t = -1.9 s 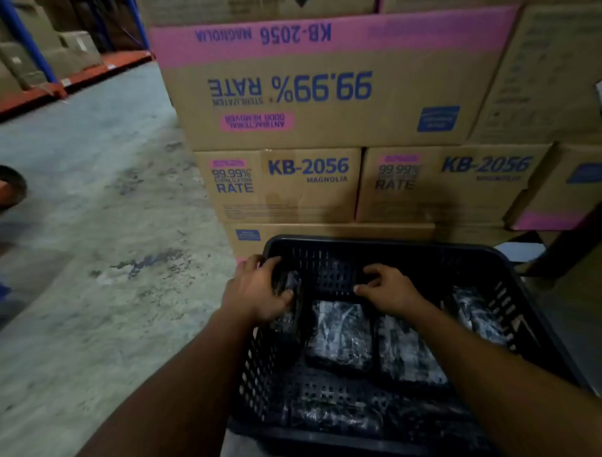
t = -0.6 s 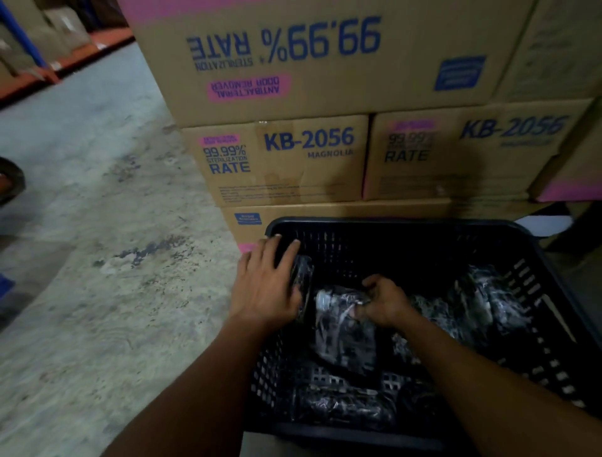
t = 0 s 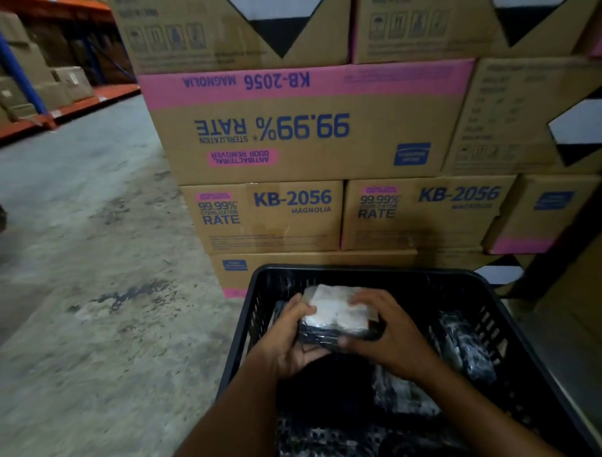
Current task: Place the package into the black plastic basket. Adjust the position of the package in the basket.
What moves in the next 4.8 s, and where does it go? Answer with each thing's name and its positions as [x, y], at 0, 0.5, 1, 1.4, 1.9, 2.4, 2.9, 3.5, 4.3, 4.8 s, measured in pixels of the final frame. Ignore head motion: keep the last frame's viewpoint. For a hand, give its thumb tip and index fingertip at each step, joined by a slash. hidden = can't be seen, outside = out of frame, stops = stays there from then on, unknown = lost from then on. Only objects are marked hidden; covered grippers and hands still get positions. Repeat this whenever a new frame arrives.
black plastic-wrapped package with white label: [339, 318] [353, 325] [341, 362] [326, 364] [330, 380] [330, 380] [330, 380] hidden hidden hidden
black plastic-wrapped package with white label: [277, 316] [277, 316] [277, 316] [277, 316] [293, 339] [348, 308] [347, 325] [327, 352] [303, 350] [303, 350]
black plastic-wrapped package with white label: [329, 445] [329, 445] [329, 445] [329, 445] [329, 445] [329, 445] [329, 445] [329, 445] [329, 445] [317, 427]
left hand: [318, 310]/[316, 304] [338, 334]/[319, 298] [269, 328]/[249, 286] [268, 332]/[248, 280] [275, 325]/[254, 283] [335, 319]/[316, 290] [291, 291]/[273, 264] [275, 318]/[244, 288] [280, 329]/[258, 285] [293, 325]/[273, 285]
right hand: [343, 335]/[348, 304] [370, 325]/[389, 294] [346, 355]/[360, 319] [332, 345]/[341, 336] [301, 337]/[313, 318] [385, 314]/[376, 293] [355, 314]/[365, 293] [343, 347]/[360, 339] [311, 387]/[320, 367] [320, 435]/[310, 376]

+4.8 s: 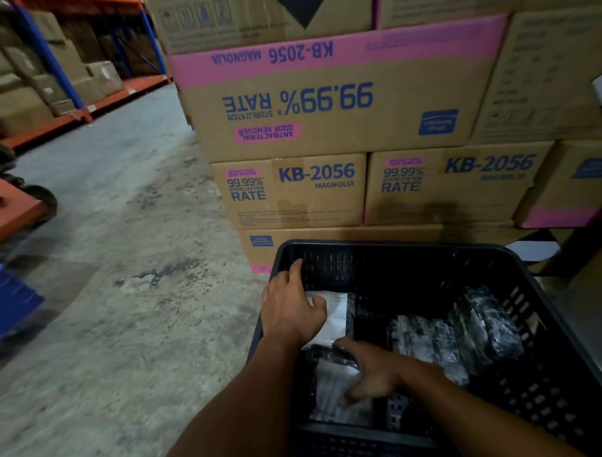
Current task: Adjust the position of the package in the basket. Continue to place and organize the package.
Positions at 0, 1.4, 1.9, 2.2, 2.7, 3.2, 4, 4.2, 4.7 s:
black plastic-wrapped package with white label: [340, 388] [339, 312] [322, 307] stops
black plastic-wrapped package with white label: [428, 349] [428, 349] [428, 349] [426, 335] [430, 312] [406, 261] [386, 302] [405, 304] [390, 332]
left hand: [317, 294]/[297, 257] [289, 262]/[276, 249] [352, 303]/[335, 270] [358, 316]/[336, 273] [360, 322]/[334, 282] [379, 279]/[359, 264] [358, 278]/[357, 255] [352, 264]/[335, 256] [352, 326]/[328, 289]
right hand: [343, 394]/[333, 343] [360, 305]/[371, 289] [385, 318]/[397, 304] [376, 365]/[381, 329] [413, 341]/[412, 322] [430, 264]/[440, 249] [403, 279]/[409, 278] [414, 283]/[416, 268] [400, 319]/[416, 307]

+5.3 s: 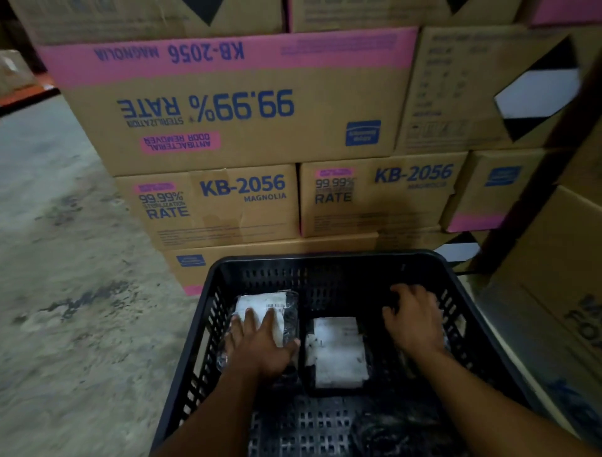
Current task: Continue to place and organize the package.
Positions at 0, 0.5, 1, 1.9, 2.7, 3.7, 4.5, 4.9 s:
black plastic-wrapped package with white label: [419, 335] [390, 330] [311, 311] [341, 328] [333, 359] stops
black plastic-wrapped package with white label: [400, 435] [400, 435] [400, 435] [400, 435] [400, 435] [389, 381] [358, 319] [336, 328]
left hand: [298, 337]/[269, 303] [301, 313]/[274, 287] [300, 285]/[308, 300] [290, 355]/[271, 314] [291, 343]/[273, 313] [318, 337]/[302, 315] [281, 304]/[257, 289] [282, 321]/[262, 290]
right hand: [386, 308]/[395, 288] [379, 320]/[395, 315] [312, 332]/[305, 295] [348, 331]/[363, 296] [363, 413]/[363, 382] [381, 370]/[364, 339] [369, 308]/[384, 280] [339, 320]/[362, 290]

